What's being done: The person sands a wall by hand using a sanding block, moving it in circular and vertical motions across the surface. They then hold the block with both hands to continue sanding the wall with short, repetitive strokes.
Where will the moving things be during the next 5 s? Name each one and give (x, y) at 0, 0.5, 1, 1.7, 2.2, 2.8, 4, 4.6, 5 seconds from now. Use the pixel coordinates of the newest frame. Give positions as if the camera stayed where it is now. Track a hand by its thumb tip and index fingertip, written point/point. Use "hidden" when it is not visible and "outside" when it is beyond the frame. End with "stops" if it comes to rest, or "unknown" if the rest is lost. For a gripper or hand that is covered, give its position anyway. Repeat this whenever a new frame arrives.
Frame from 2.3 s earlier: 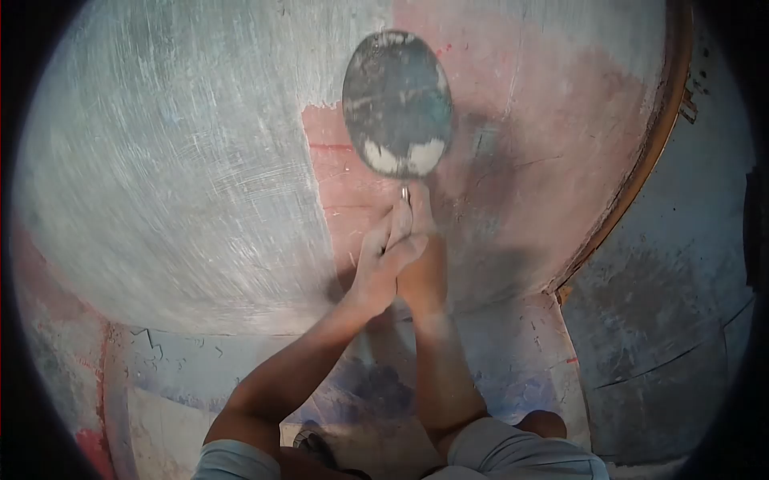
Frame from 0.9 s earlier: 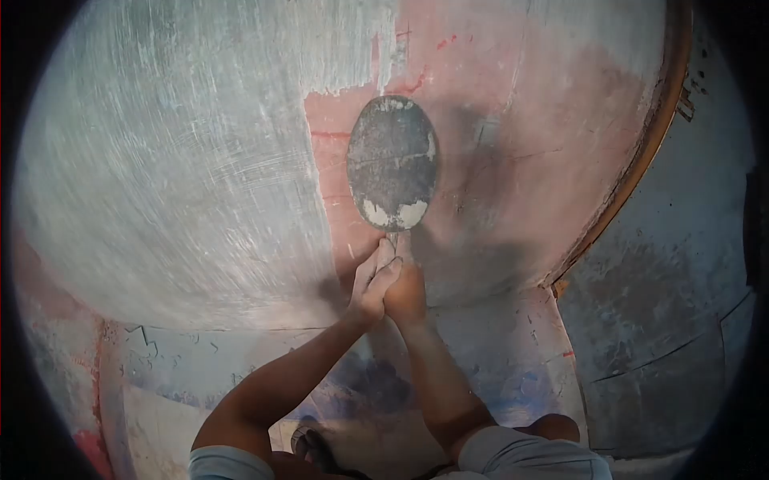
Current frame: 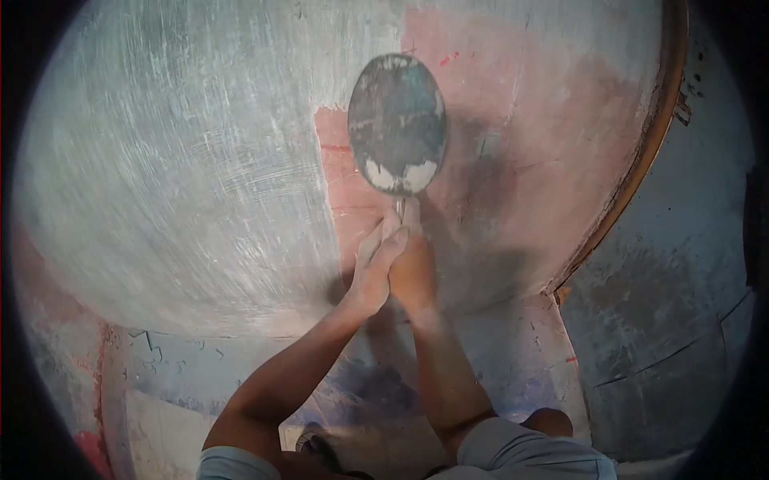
oval grey-green sanding tool with handle: (396, 125) (395, 118) (390, 110) (398, 138) (406, 133) (405, 152) (410, 165) (410, 149) (415, 100)
left hand: (398, 233)/(412, 225) (396, 228)/(410, 221) (392, 221)/(405, 221) (399, 244)/(411, 235) (410, 241)/(421, 237) (410, 253)/(422, 258) (404, 262)/(409, 271) (408, 248)/(413, 259) (407, 213)/(415, 225)
right hand: (385, 221)/(396, 205) (381, 218)/(391, 205) (384, 215)/(386, 201) (391, 229)/(398, 215) (397, 223)/(403, 217) (400, 245)/(409, 222) (394, 252)/(394, 233) (398, 236)/(408, 219) (398, 199)/(412, 176)

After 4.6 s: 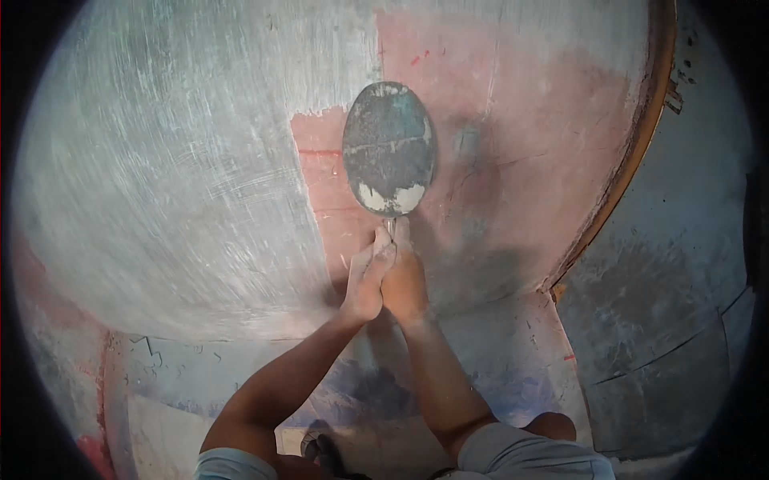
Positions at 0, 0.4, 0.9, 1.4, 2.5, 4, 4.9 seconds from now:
oval grey-green sanding tool with handle: (388, 150) (389, 102) (392, 89) (385, 95) (382, 116) (403, 111) (404, 149)
left hand: (387, 248)/(394, 259) (384, 213)/(394, 225) (386, 203)/(398, 211) (378, 203)/(392, 213) (380, 223)/(393, 231) (396, 212)/(409, 224) (398, 246)/(411, 253)
right hand: (378, 237)/(390, 220) (376, 200)/(391, 176) (381, 184)/(396, 171) (373, 190)/(387, 171) (376, 218)/(379, 205) (389, 205)/(403, 188) (390, 234)/(402, 221)

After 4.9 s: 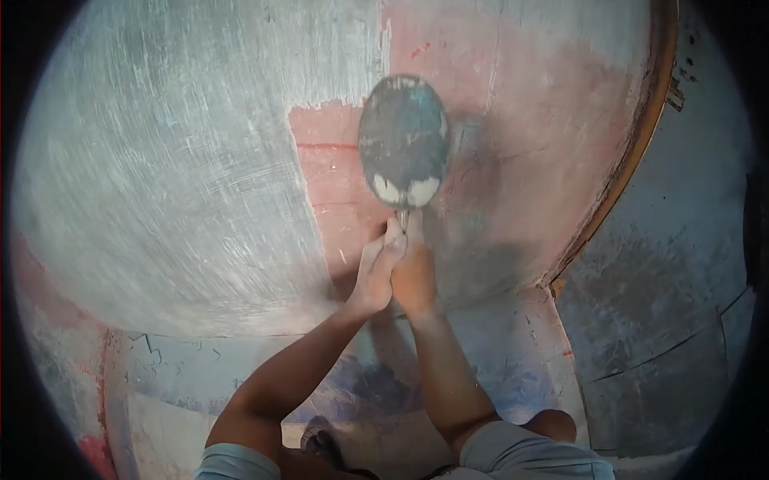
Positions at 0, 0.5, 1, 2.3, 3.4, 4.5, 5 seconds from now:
oval grey-green sanding tool with handle: (404, 143) (402, 156) (404, 157) (400, 81) (400, 109) (401, 120) (401, 117)
left hand: (398, 241)/(411, 248) (394, 245)/(405, 254) (395, 250)/(405, 258) (394, 205)/(403, 215) (400, 224)/(411, 231) (385, 224)/(403, 230) (388, 228)/(408, 222)
right hand: (389, 229)/(401, 215) (385, 236)/(399, 220) (383, 234)/(402, 218) (385, 186)/(399, 175) (389, 201)/(405, 184) (386, 222)/(402, 196) (395, 206)/(401, 202)

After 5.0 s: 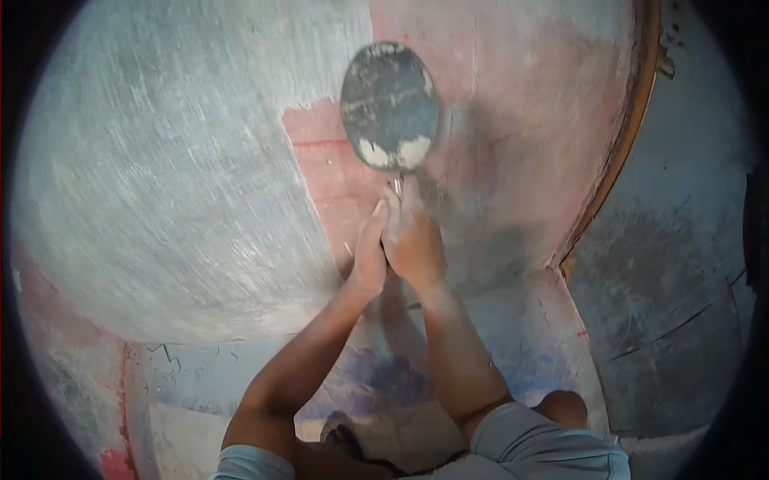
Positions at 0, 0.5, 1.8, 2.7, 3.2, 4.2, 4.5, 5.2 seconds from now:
oval grey-green sanding tool with handle: (389, 108) (400, 107) (399, 149) (401, 145) (399, 140) (400, 144) (403, 132) (393, 118)
left hand: (386, 216)/(406, 209) (395, 200)/(418, 193) (417, 243)/(421, 221) (390, 237)/(391, 223) (402, 238)/(417, 226) (405, 247)/(408, 241) (419, 242)/(431, 245) (422, 230)/(434, 230)
right hand: (391, 194)/(397, 191) (419, 180)/(419, 173) (384, 206)/(389, 167) (381, 191)/(465, 148) (380, 190)/(445, 138) (386, 204)/(451, 150) (390, 187)/(455, 128) (379, 175)/(447, 118)

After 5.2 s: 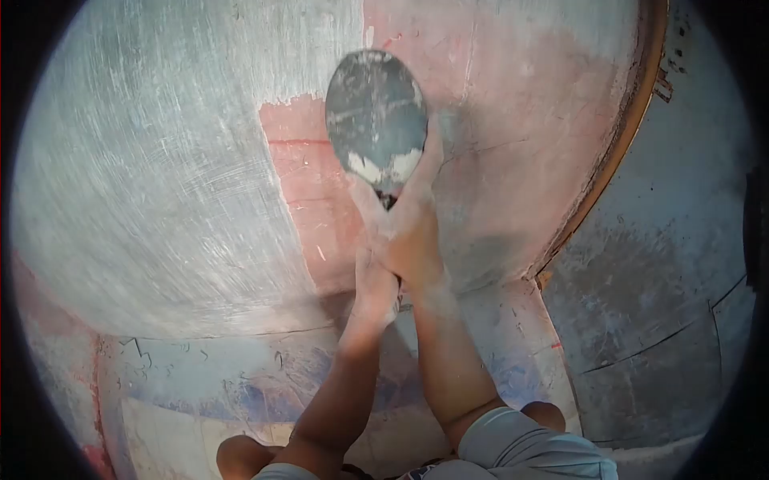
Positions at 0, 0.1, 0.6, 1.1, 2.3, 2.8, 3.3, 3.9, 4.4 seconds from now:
oval grey-green sanding tool with handle: (376, 120) (380, 146) (377, 114) (375, 84) (373, 97) (375, 97) (376, 92) (378, 117) (378, 134)
left hand: (398, 239)/(410, 239) (391, 251)/(407, 251) (389, 232)/(409, 224) (367, 214)/(393, 214) (390, 216)/(412, 219) (385, 212)/(407, 214) (379, 207)/(400, 205) (389, 227)/(402, 217) (389, 214)/(402, 204)
right hand: (357, 181)/(435, 124) (362, 200)/(437, 142) (358, 174)/(430, 118) (349, 143)/(430, 90) (355, 151)/(435, 92) (357, 152)/(433, 101) (356, 144)/(439, 90) (352, 168)/(438, 118) (358, 185)/(437, 132)

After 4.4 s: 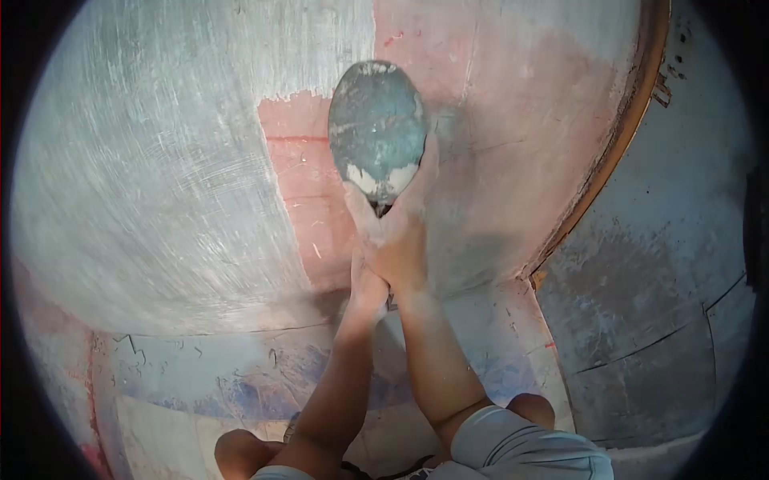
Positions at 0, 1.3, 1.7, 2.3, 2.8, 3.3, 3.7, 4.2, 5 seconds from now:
oval grey-green sanding tool with handle: (377, 132) (385, 121) (389, 95) (390, 124) (388, 117) (389, 101) (394, 115) (394, 124) (391, 60)
left hand: (386, 212)/(399, 202) (381, 229)/(375, 209) (397, 221)/(410, 214) (384, 238)/(375, 220) (365, 222)/(376, 207) (391, 213)/(407, 203) (396, 238)/(396, 222) (403, 239)/(401, 222) (386, 178)/(409, 174)
right hand: (356, 183)/(437, 132) (359, 172)/(442, 124) (358, 151)/(442, 106) (363, 177)/(440, 133) (359, 174)/(443, 129) (360, 156)/(445, 110) (362, 166)/(448, 123) (364, 179)/(445, 133) (358, 115)/(442, 76)

